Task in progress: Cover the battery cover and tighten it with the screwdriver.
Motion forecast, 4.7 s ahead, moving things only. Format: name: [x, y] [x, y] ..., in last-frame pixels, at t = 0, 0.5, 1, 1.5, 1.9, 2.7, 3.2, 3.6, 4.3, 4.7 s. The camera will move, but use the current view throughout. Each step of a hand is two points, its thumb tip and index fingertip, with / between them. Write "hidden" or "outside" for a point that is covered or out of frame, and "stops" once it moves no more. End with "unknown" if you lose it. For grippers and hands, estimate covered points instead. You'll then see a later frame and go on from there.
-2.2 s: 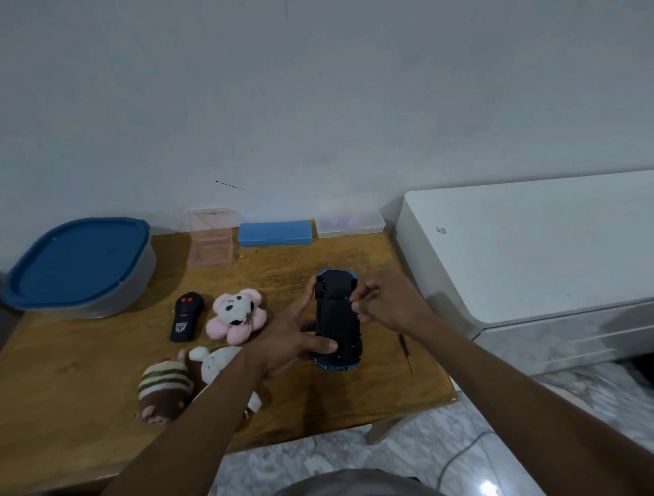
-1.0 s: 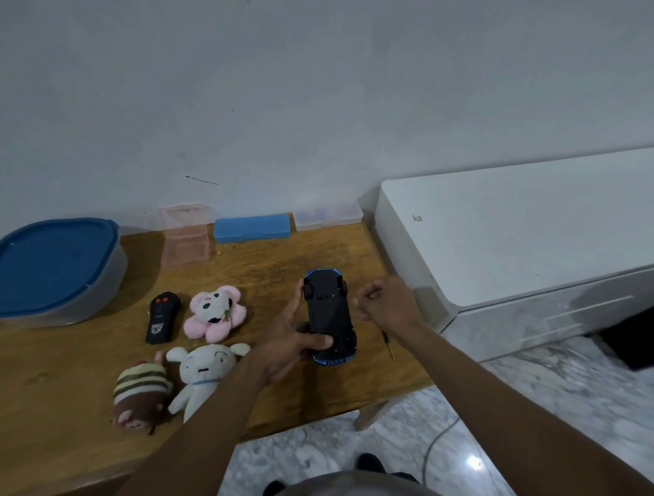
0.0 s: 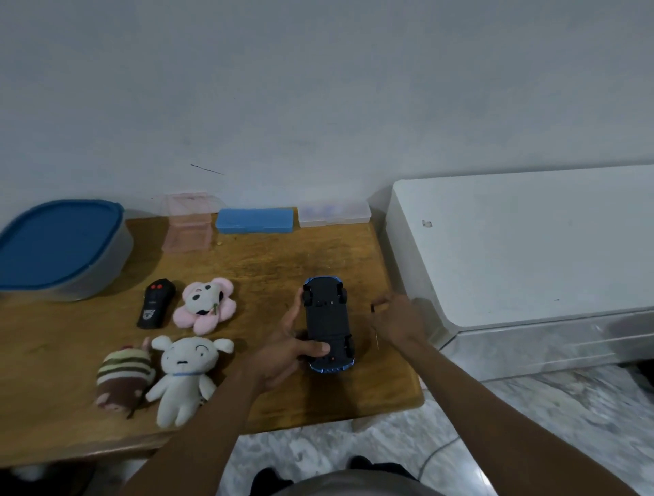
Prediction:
blue toy car: [328, 323] [319, 277] [309, 270] [307, 270] [310, 272] [312, 279] [308, 281] stops
small black screwdriver: [375, 325] [333, 228] [311, 222] [309, 222] [308, 223] [300, 231] [298, 233] [295, 235] stops
left hand: [328, 357]/[310, 290] [316, 305]/[300, 241] [305, 296]/[291, 230] [303, 298]/[290, 231] [306, 300]/[291, 232] [305, 309]/[294, 239] [302, 310]/[292, 241] stops
right hand: [368, 312]/[368, 304] [340, 223]/[347, 209] [327, 212]/[332, 200] [324, 215]/[329, 204] [323, 216]/[324, 209] [311, 217]/[309, 206] [312, 219]/[314, 213] [307, 222]/[314, 219] [304, 224]/[308, 216] [308, 220]/[307, 215]

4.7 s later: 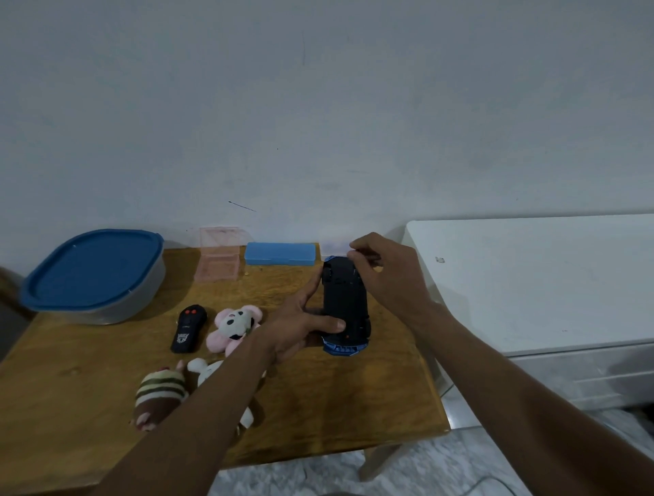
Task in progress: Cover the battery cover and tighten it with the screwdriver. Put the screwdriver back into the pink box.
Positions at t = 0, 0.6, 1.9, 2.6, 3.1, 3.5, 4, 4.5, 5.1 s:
blue toy car: [345, 306] [345, 306] [336, 319] [341, 345] [320, 349] [332, 344] [325, 354] [315, 361] [315, 352]
small black screwdriver: [355, 258] [354, 259] [356, 265] [405, 294] [405, 301] [397, 300] [407, 302] [401, 321] [362, 293]
left hand: [341, 330]/[328, 269] [341, 331]/[329, 269] [331, 344]/[319, 282] [342, 374]/[330, 312] [330, 361]/[340, 344] [338, 338]/[344, 331] [349, 351]/[334, 344] [340, 355]/[308, 346] [290, 328]/[268, 315]
right hand: [355, 249]/[353, 245] [359, 247]/[351, 245] [344, 247]/[366, 257] [390, 281]/[389, 293] [387, 290]/[388, 299] [379, 289]/[381, 299] [387, 292]/[389, 300] [387, 294]/[393, 300] [349, 282]/[352, 285]

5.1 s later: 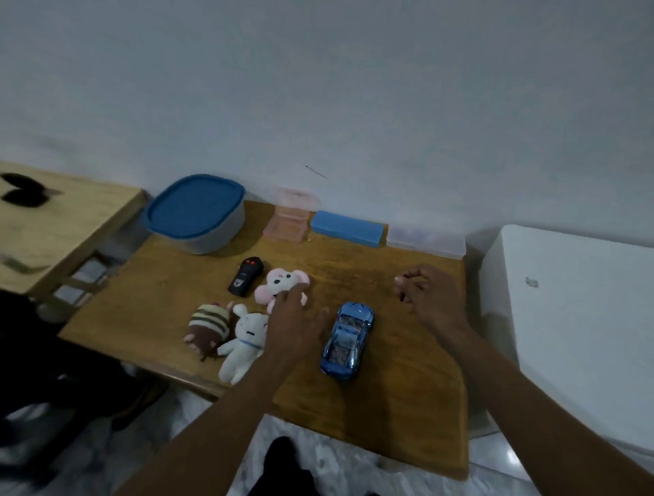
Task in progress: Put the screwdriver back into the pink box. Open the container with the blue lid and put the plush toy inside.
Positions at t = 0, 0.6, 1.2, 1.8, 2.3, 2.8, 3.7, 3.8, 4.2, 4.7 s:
small black screwdriver: [403, 295] [300, 213] [283, 217] [286, 211] stops
left hand: [325, 305]/[309, 286] [266, 215]/[262, 200] [273, 225]/[271, 211] [270, 222]/[272, 209] [268, 221]/[270, 209] [266, 206]/[271, 205] unknown
right hand: [397, 277]/[399, 281] [298, 203]/[299, 201] [283, 216]/[281, 214] [303, 198]/[307, 197] [293, 211]/[294, 202] [289, 212]/[289, 208] [286, 218]/[295, 217] [279, 225]/[288, 223] [212, 207]/[229, 202] [203, 190]/[224, 182]

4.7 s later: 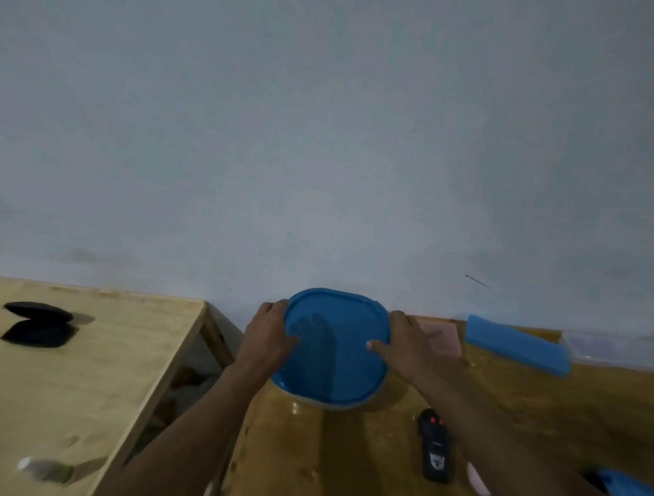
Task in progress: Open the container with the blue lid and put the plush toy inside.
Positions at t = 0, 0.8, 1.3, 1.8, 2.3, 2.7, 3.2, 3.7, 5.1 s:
blue container lid: [331, 346] [327, 354] [326, 345] [324, 332] [324, 332] [312, 443] outside outside outside
black remote control: [435, 445] [435, 445] [435, 445] [435, 445] [435, 445] [435, 445] [435, 445] [435, 445] [455, 450]
pink flower plush toy: [478, 479] [478, 479] [478, 479] [478, 479] [478, 479] [478, 479] [478, 479] [478, 479] [505, 474]
left hand: [298, 334]/[287, 299] [291, 339]/[295, 294] [296, 352]/[280, 309] [296, 337]/[275, 290] [282, 327]/[269, 293] [252, 468]/[252, 388] outside outside/[251, 470] [466, 488]/[458, 417]
right hand: [365, 341]/[382, 321] [362, 346]/[376, 304] [356, 342]/[371, 294] [356, 320]/[383, 290] [374, 327]/[389, 301] [376, 448]/[381, 397] outside outside/[379, 492] [493, 480]/[495, 436]

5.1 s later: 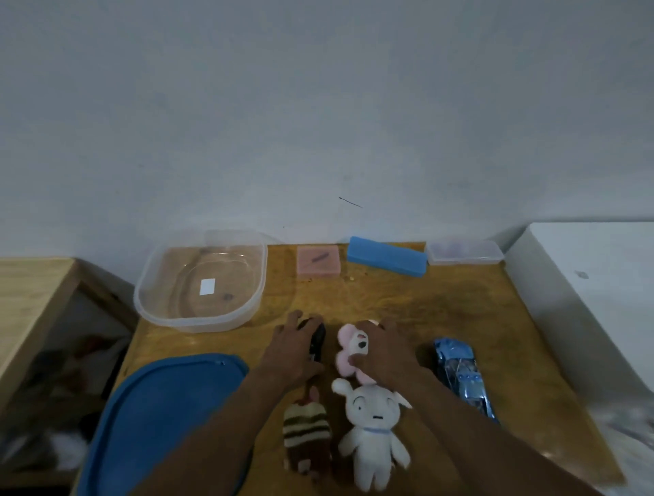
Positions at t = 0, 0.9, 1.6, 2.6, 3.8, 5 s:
black remote control: [315, 341] [300, 299] [217, 290] [228, 288] [223, 285] [223, 285]
pink flower plush toy: [357, 350] [357, 313] [248, 291] [253, 295] [264, 283] [264, 283]
white dog plush toy: [374, 432] [374, 432] [374, 432] hidden [408, 481] [299, 344]
brown striped plush toy: [308, 437] [308, 437] [308, 437] hidden [354, 477] [234, 342]
left hand: [323, 368]/[320, 314] [315, 328]/[303, 277] [221, 315]/[214, 268] [235, 299]/[228, 278] outside/[362, 425] [242, 378]/[234, 307]
right hand: [346, 357]/[354, 324] [349, 319]/[356, 298] [240, 300]/[244, 269] [253, 301]/[257, 275] [395, 466]/[395, 421] [280, 357]/[291, 299]

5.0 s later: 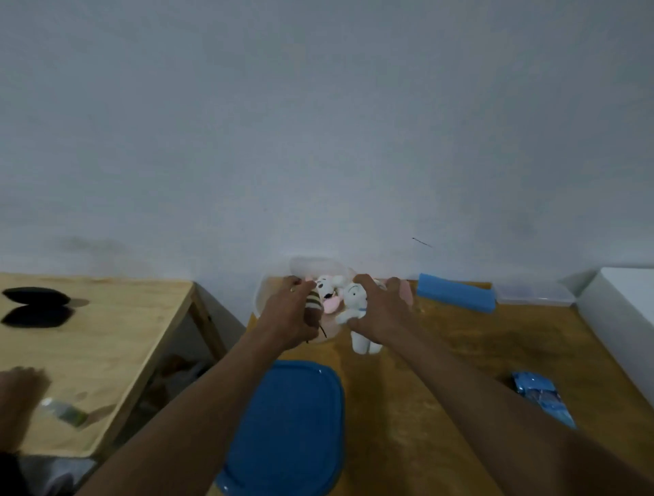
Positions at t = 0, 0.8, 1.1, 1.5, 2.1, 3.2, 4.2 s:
blue container lid: [286, 430] [286, 430] [286, 430] [286, 430] [286, 430] [287, 419] [296, 328]
white dog plush toy: [359, 316] [308, 303] [310, 307] [310, 312] [309, 307] [305, 311] hidden
brown striped plush toy: [312, 308] [287, 302] [287, 305] [288, 307] [290, 307] [271, 308] hidden
left hand: [318, 331]/[313, 280] [289, 318]/[295, 286] [281, 315]/[287, 285] [284, 308]/[286, 297] [291, 313]/[293, 280] [247, 455]/[227, 406] [230, 374]/[226, 316]
right hand: [346, 318]/[355, 277] [300, 307]/[309, 278] [307, 309]/[309, 283] [310, 304]/[311, 290] [308, 308]/[308, 281] [305, 448]/[332, 410] [326, 366]/[329, 345]

